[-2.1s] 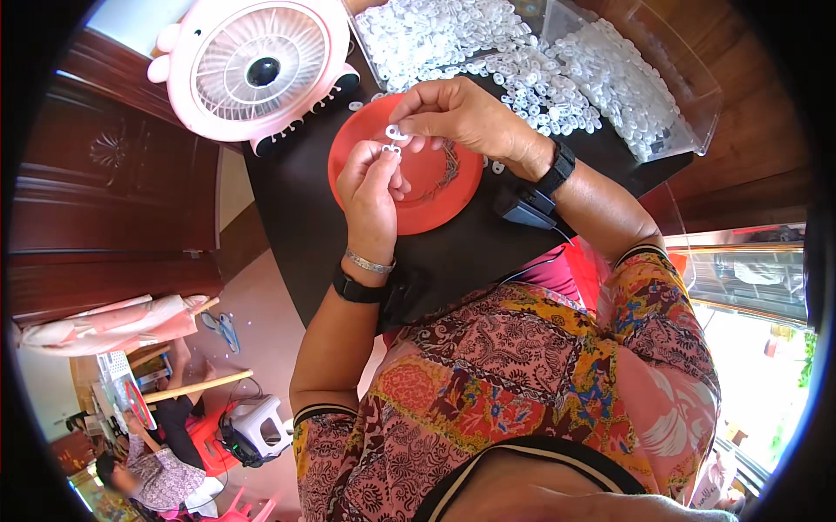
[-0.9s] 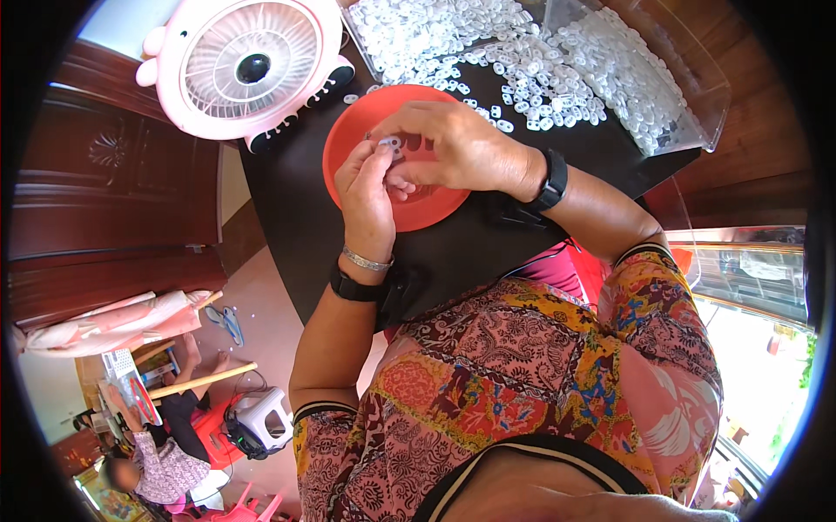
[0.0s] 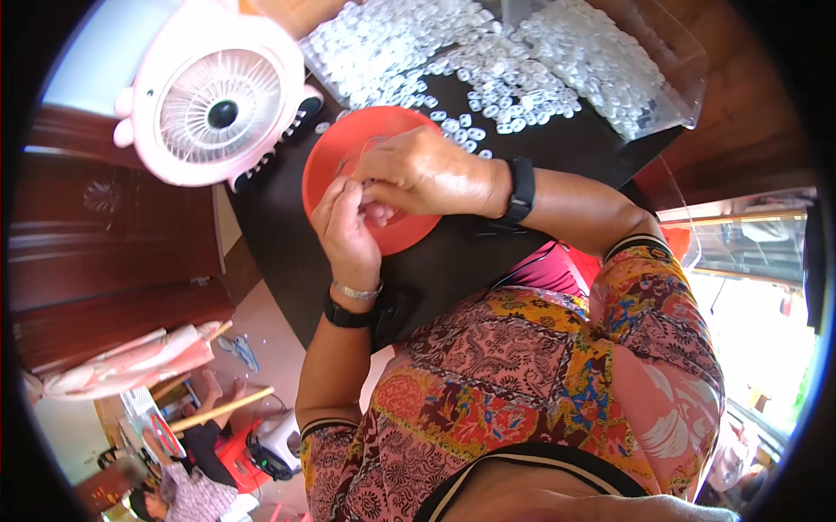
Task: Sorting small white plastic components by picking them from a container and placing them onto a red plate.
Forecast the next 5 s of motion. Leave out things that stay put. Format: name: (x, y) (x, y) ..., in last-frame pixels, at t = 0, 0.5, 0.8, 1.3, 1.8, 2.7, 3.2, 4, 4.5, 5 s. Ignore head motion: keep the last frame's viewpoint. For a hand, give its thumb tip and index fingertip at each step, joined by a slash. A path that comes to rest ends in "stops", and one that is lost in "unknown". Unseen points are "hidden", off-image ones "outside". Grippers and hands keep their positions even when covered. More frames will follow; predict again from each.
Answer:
small white plastic piece: hidden hidden hidden hidden (348, 167) (335, 164) (347, 173) (372, 175) stops
thin metal pin: hidden hidden hidden hidden hidden hidden (367, 154) (371, 167) stops
left hand: (348, 182)/(372, 184) (346, 178)/(371, 177) (348, 177)/(372, 177) (355, 174)/(378, 177) (349, 169)/(370, 169) (324, 165)/(343, 170) (341, 174)/(358, 182) (371, 180)/(381, 186) stops
right hand: (373, 197)/(362, 181) outside (493, 62)/(490, 52) (467, 114)/(466, 107) (360, 160)/(361, 158) (410, 203)/(406, 196) (379, 143)/(370, 139) (367, 158)/(372, 166) stops

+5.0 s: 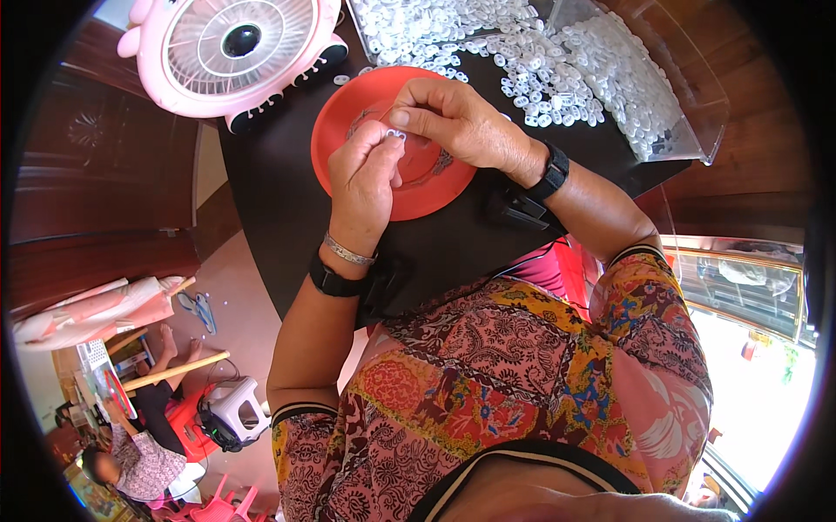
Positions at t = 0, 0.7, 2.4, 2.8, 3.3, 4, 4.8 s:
small white plastic piece: (396, 134) (388, 132) (413, 136) (383, 124) (391, 128) stops
left hand: (394, 136)/(402, 152) (389, 137)/(393, 153) (408, 138)/(413, 155) (378, 127)/(389, 144) (388, 131)/(398, 146) (384, 131)/(396, 146) (390, 135)/(399, 152)
right hand: (395, 120)/(399, 127) (404, 96)/(403, 106) (412, 124)/(424, 134) (494, 146)/(491, 134) (487, 119)/(491, 110) (404, 106)/(398, 104) (403, 133)/(397, 123)

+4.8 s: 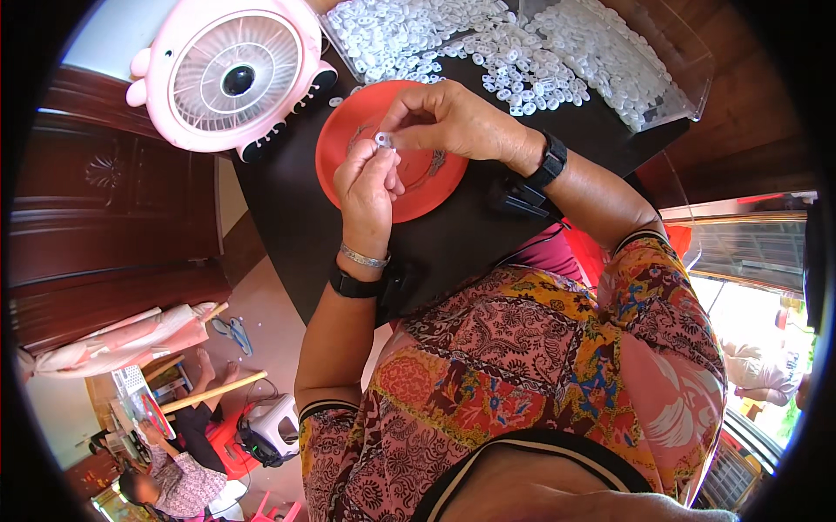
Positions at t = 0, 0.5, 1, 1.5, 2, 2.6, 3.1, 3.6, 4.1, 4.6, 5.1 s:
small white plastic piece: hidden hidden hidden hidden hidden hidden (460, 90) (397, 140) (395, 128) (386, 138) (377, 137)
left hand: (385, 148)/(396, 162) (376, 143)/(399, 148) (367, 146)/(393, 147) (378, 149)/(403, 158) (367, 146)/(393, 146) (372, 140)/(394, 143) (372, 141)/(394, 143) (390, 140)/(399, 151) (373, 138)/(386, 141) (388, 142)/(394, 155) (361, 136)/(387, 145)
right hand: (396, 144)/(390, 135) (399, 164)/(390, 140) (398, 164)/(384, 143) (398, 164)/(391, 153) outside (460, 98)/(462, 92) (458, 93)/(461, 87) (406, 139)/(404, 136) (402, 127)/(392, 125) (397, 136)/(393, 129) (388, 132)/(383, 123)

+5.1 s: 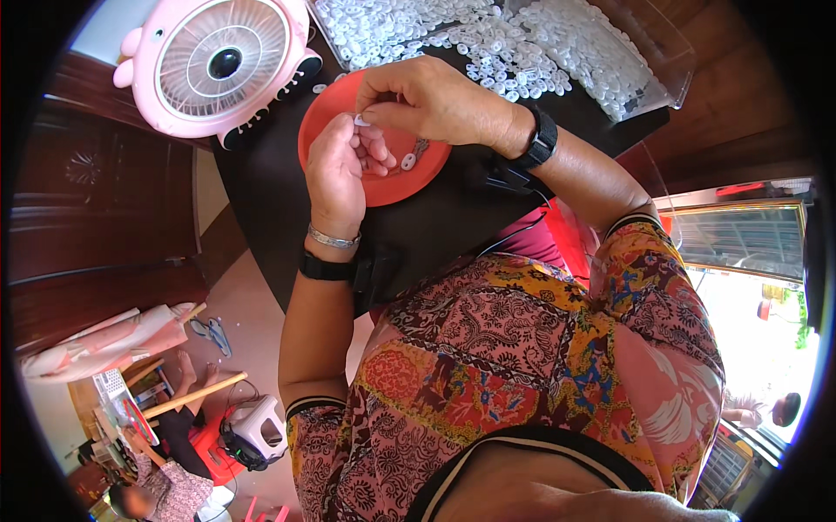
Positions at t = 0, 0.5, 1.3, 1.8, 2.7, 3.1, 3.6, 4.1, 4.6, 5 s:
small white plastic piece: (362, 120) (366, 125) (344, 119) (349, 119) (366, 127) (369, 127) (370, 131) (374, 137) (336, 118) (345, 124)
small white plastic piece: (408, 162) (408, 162) (408, 162) (408, 162) (408, 162) (408, 162) (408, 162) (408, 162) (405, 161) (393, 145)
thin metal pin: hidden hidden hidden hidden (368, 119) (369, 120) (371, 124) (355, 116) (339, 109) (347, 115)
left hand: (346, 119)/(372, 129) (353, 121)/(364, 126) (342, 121)/(357, 129) (349, 121)/(362, 130) (364, 129)/(378, 141) (367, 130)/(379, 143) (371, 133)/(377, 150) (373, 135)/(377, 155) (332, 122)/(348, 131) (339, 125)/(355, 134)
right hand: (374, 115)/(369, 105) (376, 118)/(377, 111) (395, 146)/(385, 137) (396, 153)/(383, 141) (368, 109)/(375, 120) (370, 112)/(376, 121) (374, 121)/(379, 127) (377, 128)/(383, 131) (409, 159)/(405, 150) (389, 142)/(383, 132)

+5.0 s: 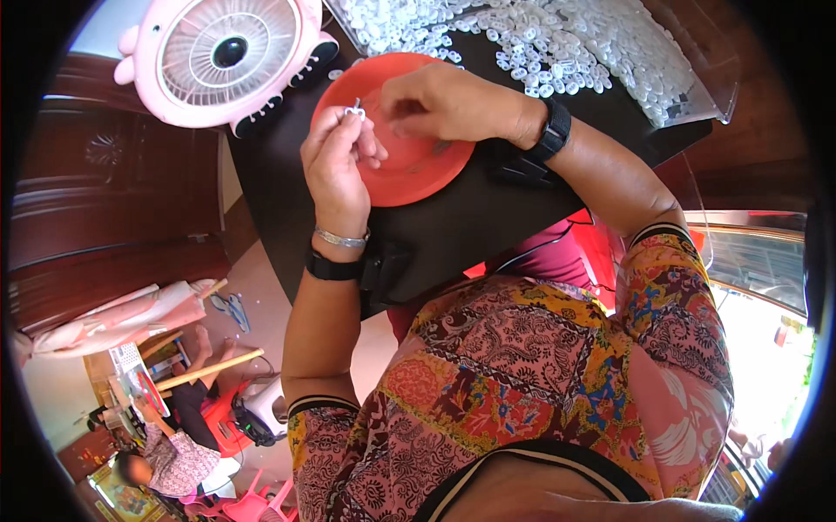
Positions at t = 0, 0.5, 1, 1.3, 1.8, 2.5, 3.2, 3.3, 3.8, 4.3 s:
small white plastic piece: (355, 112) (350, 106) (345, 109) (351, 112) (371, 113) (364, 112) (369, 113) stops
small white plastic piece: (404, 137) (378, 112) (375, 99) (373, 89) (379, 97) (375, 87) (376, 91) (376, 91) (375, 97) (372, 106)
thin metal pin: (357, 103) (350, 96) (346, 98) (353, 102) (370, 103) (365, 104) (371, 106) (373, 106) (374, 108) hidden
left hand: (348, 114)/(366, 123) (335, 110)/(360, 122) (336, 111)/(359, 119) (342, 114)/(363, 123) (362, 117)/(386, 117) (355, 115)/(372, 122) (364, 115)/(377, 127) stops
right hand: (405, 131)/(398, 120) (385, 120)/(367, 113) (379, 101)/(370, 100) (384, 90)/(367, 86) (379, 95)/(368, 93) (386, 86)/(376, 82) (386, 93)/(375, 86) (385, 93)/(375, 87) (383, 98)/(376, 93) (383, 108)/(373, 102)

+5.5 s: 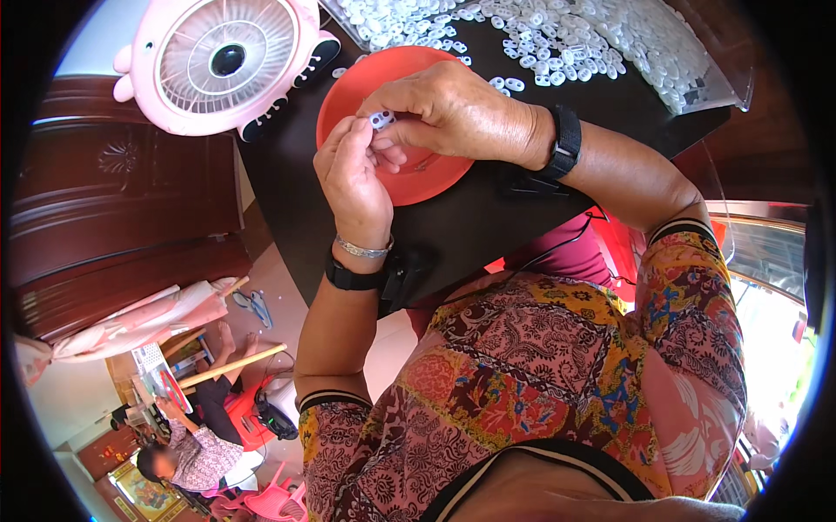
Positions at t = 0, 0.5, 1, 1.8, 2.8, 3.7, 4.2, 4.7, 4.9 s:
small white plastic piece: (381, 121) (378, 126) (376, 53) hidden hidden hidden hidden hidden hidden
small white plastic piece: (381, 117) (378, 124) (376, 53) hidden hidden hidden hidden hidden hidden
small white plastic piece: hidden hidden hidden hidden (424, 57) (369, 111) (340, 109) stops
left hand: (355, 120)/(384, 124) (354, 123)/(380, 131) (344, 121)/(370, 134) (353, 109)/(375, 123) (344, 109)/(368, 115) (364, 110)/(379, 116) (334, 111)/(348, 115) stops
right hand: (388, 136)/(370, 116) (381, 144)/(370, 123) (384, 76)/(379, 41) (500, 77)/(494, 65) (426, 58)/(427, 50) (385, 112)/(369, 101) (424, 156)/(417, 156) (411, 134)/(399, 126) (421, 148)/(412, 142)

